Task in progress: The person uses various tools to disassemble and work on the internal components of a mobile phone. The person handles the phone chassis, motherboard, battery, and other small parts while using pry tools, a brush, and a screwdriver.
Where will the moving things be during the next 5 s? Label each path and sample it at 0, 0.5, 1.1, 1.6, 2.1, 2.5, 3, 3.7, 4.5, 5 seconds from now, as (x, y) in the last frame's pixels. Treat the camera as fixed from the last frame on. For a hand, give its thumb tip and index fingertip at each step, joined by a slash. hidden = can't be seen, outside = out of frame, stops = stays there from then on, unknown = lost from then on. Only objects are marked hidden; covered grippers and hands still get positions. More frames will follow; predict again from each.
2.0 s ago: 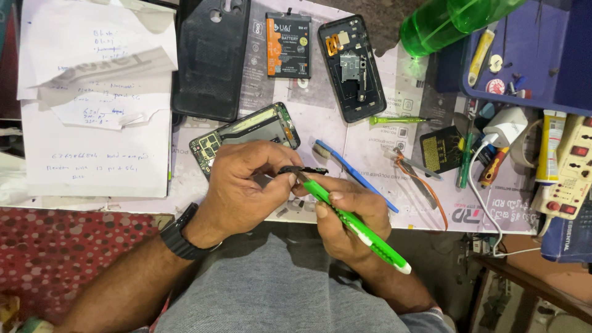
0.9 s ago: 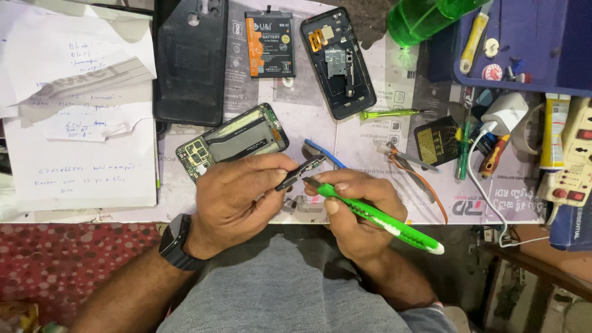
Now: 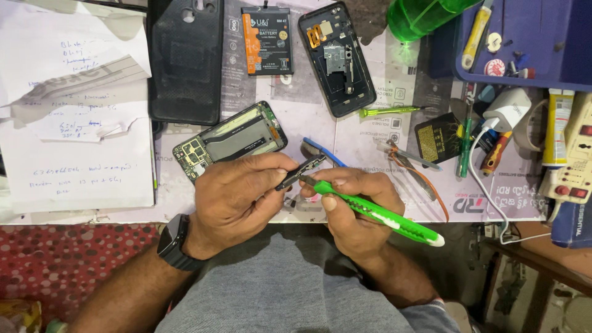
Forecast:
green utility knife: (375, 211) (374, 206) (370, 193) (362, 187) (358, 190) (359, 227) (333, 261) (381, 211) (372, 228) (361, 228)
right hand: (330, 197)/(344, 184) (330, 194)/(342, 183) (334, 188)/(339, 179) (335, 185)/(336, 177) (331, 188)/(332, 178) (318, 207)/(330, 199) (300, 221)/(306, 217) (339, 202)/(354, 188) (327, 200)/(346, 191) (314, 202)/(336, 195)

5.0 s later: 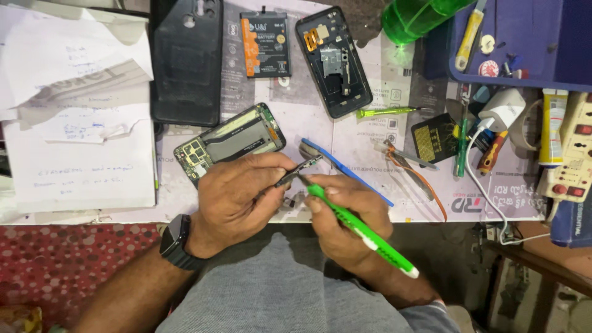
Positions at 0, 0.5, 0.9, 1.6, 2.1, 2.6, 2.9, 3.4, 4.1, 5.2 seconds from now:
green utility knife: (359, 227) (359, 230) (359, 230) (363, 230) (368, 223) (363, 228) (360, 228) (360, 225) (365, 216) (355, 222)

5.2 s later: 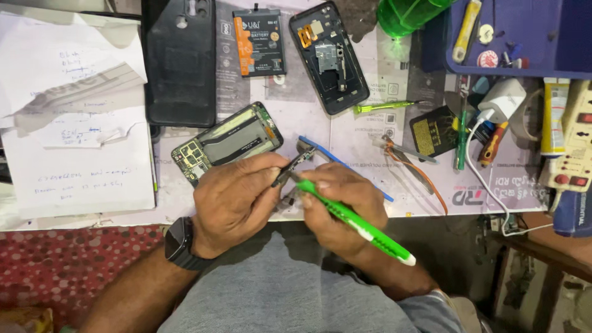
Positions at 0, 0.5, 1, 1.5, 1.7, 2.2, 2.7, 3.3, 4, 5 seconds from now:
green utility knife: (352, 219) (339, 237) (344, 236) (345, 233) (348, 230) (349, 241) (349, 241) (355, 230) (355, 227) (349, 224)
right hand: (306, 194)/(327, 188) (306, 210)/(318, 199) (307, 204)/(320, 195) (309, 204)/(320, 195) (310, 201)/(323, 193) (309, 204)/(320, 193) (309, 208)/(326, 200) (312, 201)/(325, 192) (310, 197)/(323, 187) (312, 201)/(327, 191)

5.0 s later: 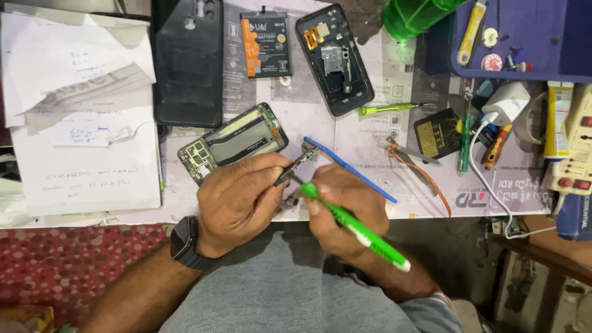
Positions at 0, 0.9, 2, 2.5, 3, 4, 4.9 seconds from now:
green utility knife: (352, 224) (362, 220) (382, 152) stops
blue toothbrush: (351, 169) (351, 169) (372, 161) (329, 177) (327, 190) (337, 178) (357, 189)
right hand: (315, 200)/(330, 190) (324, 195)/(339, 186) (358, 163)/(364, 153) (330, 182)/(322, 170) (329, 186)/(319, 177) (328, 185)/(322, 177) (347, 190)/(344, 184)

